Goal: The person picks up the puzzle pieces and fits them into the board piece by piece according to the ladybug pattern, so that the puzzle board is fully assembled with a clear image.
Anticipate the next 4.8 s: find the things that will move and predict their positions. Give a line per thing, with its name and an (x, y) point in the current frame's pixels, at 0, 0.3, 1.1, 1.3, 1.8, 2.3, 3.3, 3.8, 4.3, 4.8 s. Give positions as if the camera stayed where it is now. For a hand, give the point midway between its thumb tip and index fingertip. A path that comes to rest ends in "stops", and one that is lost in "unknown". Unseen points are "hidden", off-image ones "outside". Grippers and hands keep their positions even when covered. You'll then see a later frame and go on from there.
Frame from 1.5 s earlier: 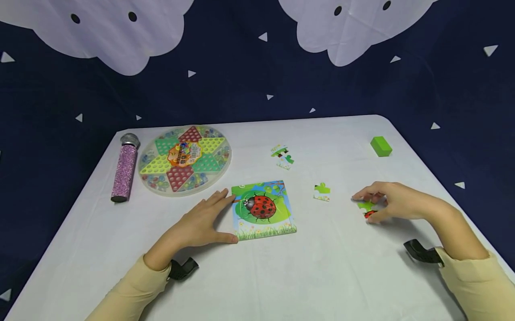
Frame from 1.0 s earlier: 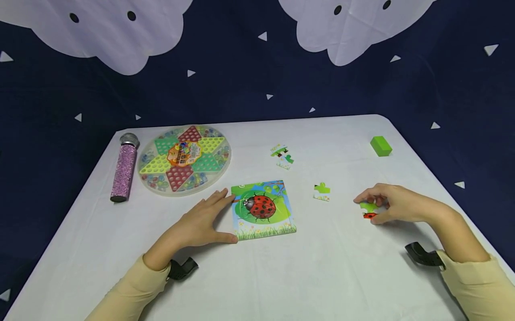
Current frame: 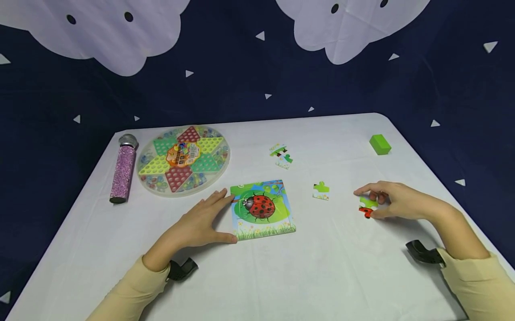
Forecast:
red and green puzzle piece: (368, 208) (367, 203) (367, 203) (367, 203) (367, 204) (364, 202) (363, 202) (360, 199) (332, 195) (305, 198)
right hand: (364, 206) (362, 201) (367, 200) (369, 202) (367, 205) (363, 205) (363, 205) (361, 203) (335, 197) (307, 201)

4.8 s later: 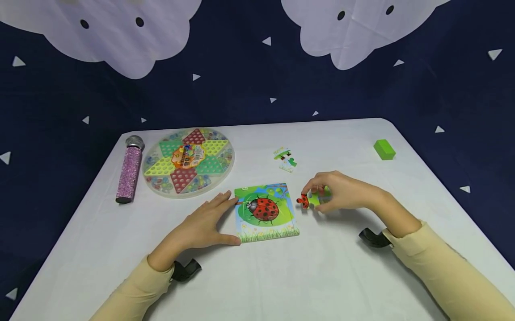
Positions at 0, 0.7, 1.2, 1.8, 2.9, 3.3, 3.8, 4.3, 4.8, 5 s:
red and green puzzle piece: (309, 202) (286, 208) (281, 207) stops
right hand: (311, 204) (290, 211) (283, 211) (280, 211) (280, 212) (287, 185) (295, 164) (291, 166) stops

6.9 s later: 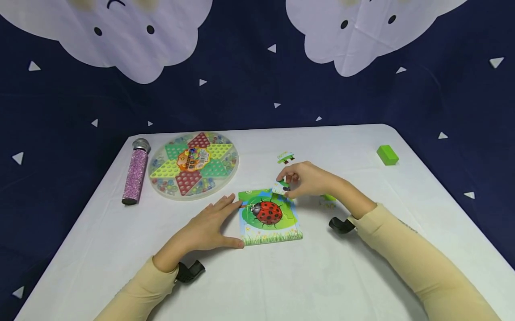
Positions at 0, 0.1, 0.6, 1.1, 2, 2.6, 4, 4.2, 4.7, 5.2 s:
white and teal puzzle piece: (281, 187) (279, 191) (269, 209) (259, 223) (255, 228) stops
right hand: (283, 190) (281, 193) (271, 211) (263, 225) (257, 232) (258, 232) (258, 234) (258, 234) (258, 233) (261, 214)

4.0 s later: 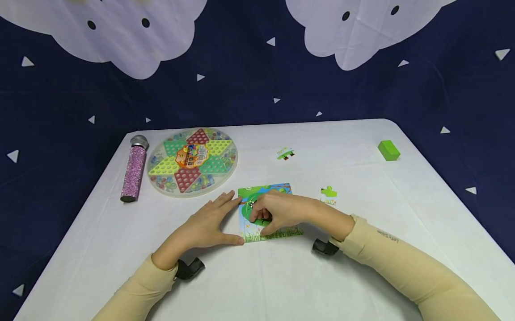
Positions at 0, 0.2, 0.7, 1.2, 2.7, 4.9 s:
right hand: (257, 232) (257, 231) (257, 230) (260, 211) (288, 153) (289, 160)

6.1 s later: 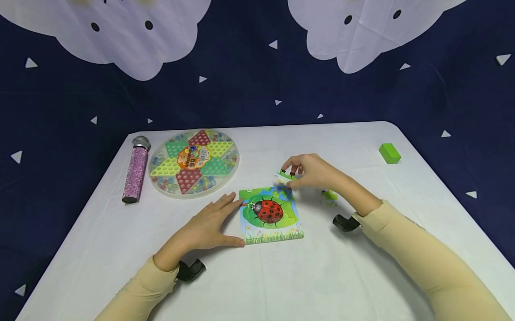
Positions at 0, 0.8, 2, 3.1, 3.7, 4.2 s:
green, white and dark red puzzle piece: (286, 177) (272, 224) stops
right hand: (286, 179) (276, 226) (271, 232) (276, 222) (308, 194) (324, 191)

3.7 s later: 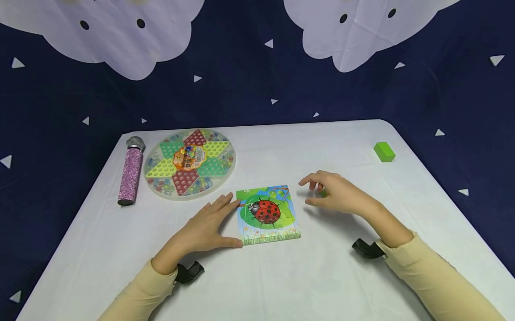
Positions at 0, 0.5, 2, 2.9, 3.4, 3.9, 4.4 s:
lime green and white puzzle piece: (323, 193) (323, 193) (326, 197) (317, 201) (309, 205) (301, 212) hidden
right hand: (304, 194) (320, 191) (325, 201) (316, 204) (310, 208) (302, 216) unknown

